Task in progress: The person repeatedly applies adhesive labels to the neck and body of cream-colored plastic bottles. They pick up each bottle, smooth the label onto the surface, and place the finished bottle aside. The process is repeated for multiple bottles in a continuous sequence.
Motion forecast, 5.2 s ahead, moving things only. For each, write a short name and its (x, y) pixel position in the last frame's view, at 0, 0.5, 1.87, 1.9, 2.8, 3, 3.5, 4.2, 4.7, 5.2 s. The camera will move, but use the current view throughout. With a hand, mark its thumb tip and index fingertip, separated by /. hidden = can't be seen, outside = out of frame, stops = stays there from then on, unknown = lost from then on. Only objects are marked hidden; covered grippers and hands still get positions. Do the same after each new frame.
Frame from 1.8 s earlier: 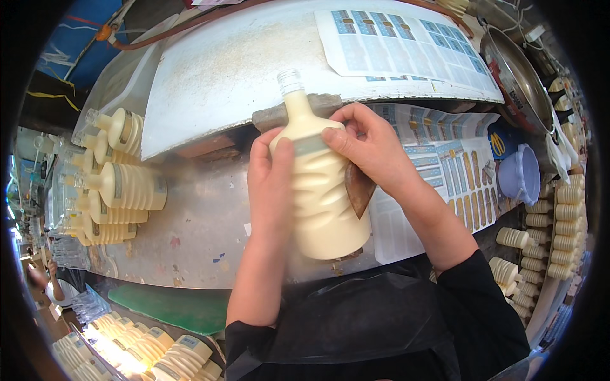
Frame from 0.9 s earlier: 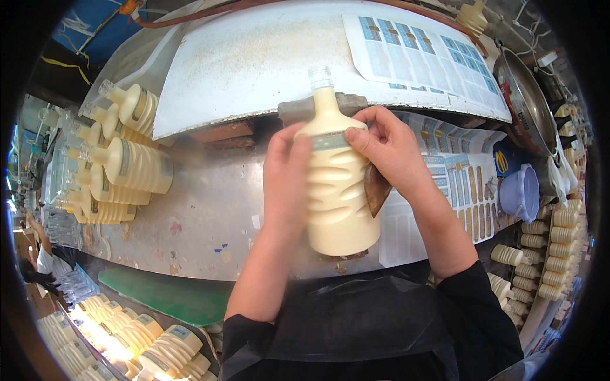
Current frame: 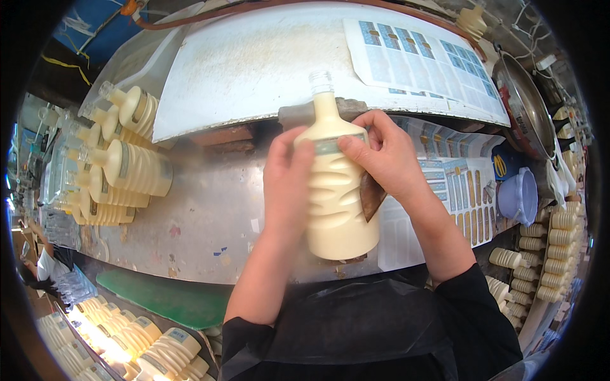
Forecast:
brown flat scraper: (371, 196) (377, 196) (377, 198) (380, 195) (379, 232) (380, 233) (389, 212) (373, 198) (374, 198) (382, 193)
left hand: (308, 141)/(306, 131) (292, 142)/(297, 127) (300, 134)/(307, 130) (299, 134)/(307, 130) (325, 188)/(294, 140) (322, 190)/(299, 145) (348, 187)/(301, 139) (291, 141)/(293, 137) (292, 141)/(292, 135) (290, 139)/(296, 132)
right hand: (340, 143)/(357, 135) (354, 133)/(348, 138) (358, 130)/(345, 127) (359, 128)/(345, 124) (380, 173)/(364, 145) (377, 170)/(362, 144) (377, 165)/(358, 147) (345, 137)/(345, 133) (350, 132)/(345, 130) (358, 128)/(347, 130)

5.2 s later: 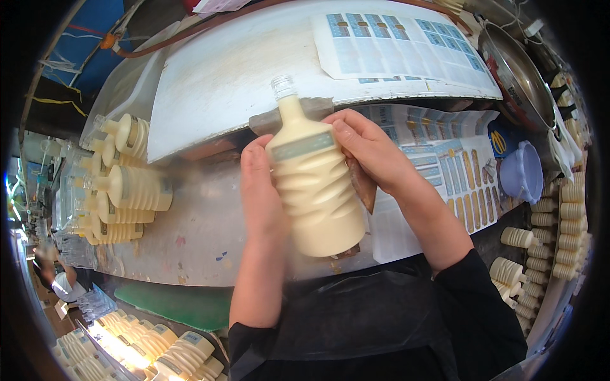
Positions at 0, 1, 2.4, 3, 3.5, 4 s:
cream ribbed bottle: (314, 181) (313, 194) (322, 181) (314, 185) (323, 181) (319, 180)
brown flat scraper: (364, 187) (281, 108) (332, 104) (296, 98) (329, 103) (360, 171)
left hand: (265, 146)/(272, 138) (277, 135)/(281, 134) (280, 144)/(283, 138) (263, 149)/(282, 135) (293, 146)/(289, 137) (293, 142)/(271, 128)
right hand: (330, 126)/(323, 128) (301, 112)/(302, 83) (343, 106)/(339, 77) (311, 105)/(306, 76) (340, 105)/(337, 75) (337, 117)/(329, 129)

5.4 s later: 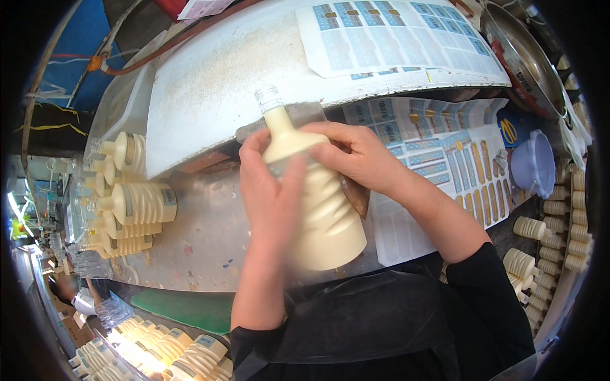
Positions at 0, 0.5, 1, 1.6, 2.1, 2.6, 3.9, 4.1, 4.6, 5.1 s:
cream ribbed bottle: (315, 195) (315, 193) (315, 193) (316, 189) (310, 193) (309, 187) (310, 188) (315, 186) (305, 187) (308, 192)
brown flat scraper: (357, 196) (360, 199) (355, 196) (354, 189) (359, 109) (321, 113) (296, 121) (314, 124) (433, 70) (461, 126)
blue barcode label: hidden hidden hidden hidden hidden hidden hidden hidden (431, 31) (435, 62)
left hand: (297, 156)/(265, 135) (283, 147)/(270, 131) (288, 149)/(274, 139) (287, 146)/(280, 141) (273, 184)/(243, 151) (308, 208)/(260, 163) (333, 200)/(261, 156) (323, 204)/(263, 153) (306, 218)/(261, 176) (311, 222)/(263, 178)
right hand: (312, 150)/(300, 137) (308, 158)/(302, 136) (303, 150)/(305, 136) (306, 143)/(305, 133) (366, 92)/(351, 84) (330, 111)/(330, 81) (309, 134)/(300, 99) (334, 133)/(327, 100) (431, 35)/(431, 32) (448, 86)/(444, 74)

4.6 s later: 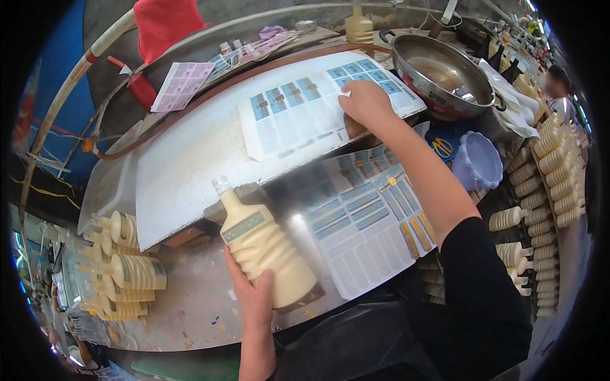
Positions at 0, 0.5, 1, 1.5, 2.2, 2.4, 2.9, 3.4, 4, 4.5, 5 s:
brown flat scraper: (354, 126) (388, 164) (375, 225) (359, 259) (334, 302) (334, 302) (340, 297) (336, 299) (283, 273) (285, 277) (271, 298)
blue barcode label: (345, 92) (353, 119) (337, 196) (288, 283) (288, 278) (288, 278) (289, 278) (289, 277) (289, 276) (289, 283) (287, 286)
left hand: (267, 271)/(229, 244) (270, 273)/(230, 246) (270, 287)/(246, 267) (272, 279)/(244, 262) (280, 285)/(245, 265) (279, 286)/(246, 264) (274, 286)/(246, 264) (279, 285)/(246, 263) (280, 288)/(243, 268) (264, 273)/(242, 259) (252, 278)/(248, 261)
right hand: (344, 97)/(347, 92) (367, 135)/(364, 126) (340, 198)/(340, 195) (311, 294)/(298, 289) (295, 281)/(306, 244) (294, 280)/(307, 244) (297, 274)/(308, 243) (295, 278)/(307, 242) (293, 283)/(285, 277) (298, 281)/(291, 263) (294, 302)/(276, 303)

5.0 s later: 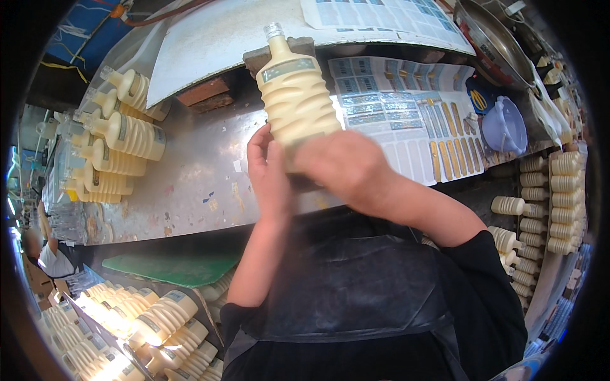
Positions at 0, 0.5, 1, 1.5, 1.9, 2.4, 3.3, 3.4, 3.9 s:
cream ribbed bottle: (298, 103) (297, 107) (300, 105) (302, 110) (299, 115) (285, 151) (95, 233) (97, 228) (100, 231)
brown flat scraper: (297, 157) (318, 134) (323, 172) (307, 152) (334, 90) (363, 88) (444, 123) (444, 127) hidden
blue barcode label: (313, 155) (313, 153) (313, 151) (317, 161) (321, 168) (320, 204) hidden hidden hidden
left hand: (272, 142)/(270, 126) (257, 145)/(270, 130) (236, 109)/(246, 97) (275, 30)/(267, 28) (271, 28)/(261, 35) (229, 103)/(218, 114) (71, 226)/(73, 230) (71, 228)/(74, 233) (63, 213)/(64, 217)
right hand: (321, 170)/(304, 162) (331, 140)/(327, 121) (349, 175)/(337, 171) (327, 177)/(310, 166) (339, 96)/(337, 72) (368, 76)/(364, 53) (450, 121)/(444, 104) (449, 125)/(444, 108) (488, 168)/(480, 181)

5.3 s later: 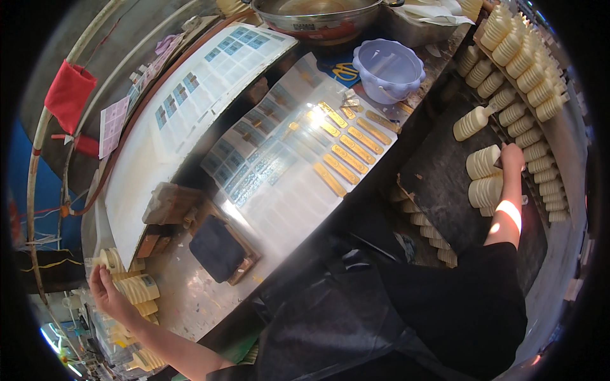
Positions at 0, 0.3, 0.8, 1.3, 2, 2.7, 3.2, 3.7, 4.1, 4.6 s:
brown flat scraper: hidden hidden hidden hidden (255, 238) (303, 240) (310, 231) (317, 221) (323, 214) hidden
cream ribbed bottle: (485, 160) (481, 160) (472, 165) (287, 316) (181, 238) (190, 234) (197, 238) (195, 236) (194, 234) (194, 231)
blue strip label: hidden hidden hidden hidden (281, 171) (281, 171) (281, 171) (281, 171) (282, 172) (293, 200)
left hand: (100, 273)/(97, 266) (126, 249)/(124, 241) (147, 246)/(145, 238) (315, 259)/(291, 191) (192, 237)/(180, 222) (202, 245)/(176, 232) (200, 256)/(175, 245) (195, 253)/(174, 242) (198, 252)/(174, 244) (200, 250)/(176, 242)
right hand: (501, 141)/(509, 144) (499, 142)/(509, 141) (489, 146)/(495, 147) (404, 184)/(406, 163) (210, 232)/(219, 220) (274, 222)/(268, 212) (353, 188)/(345, 182) (352, 199)/(338, 187) (305, 188)/(294, 178) (319, 222)/(310, 212)

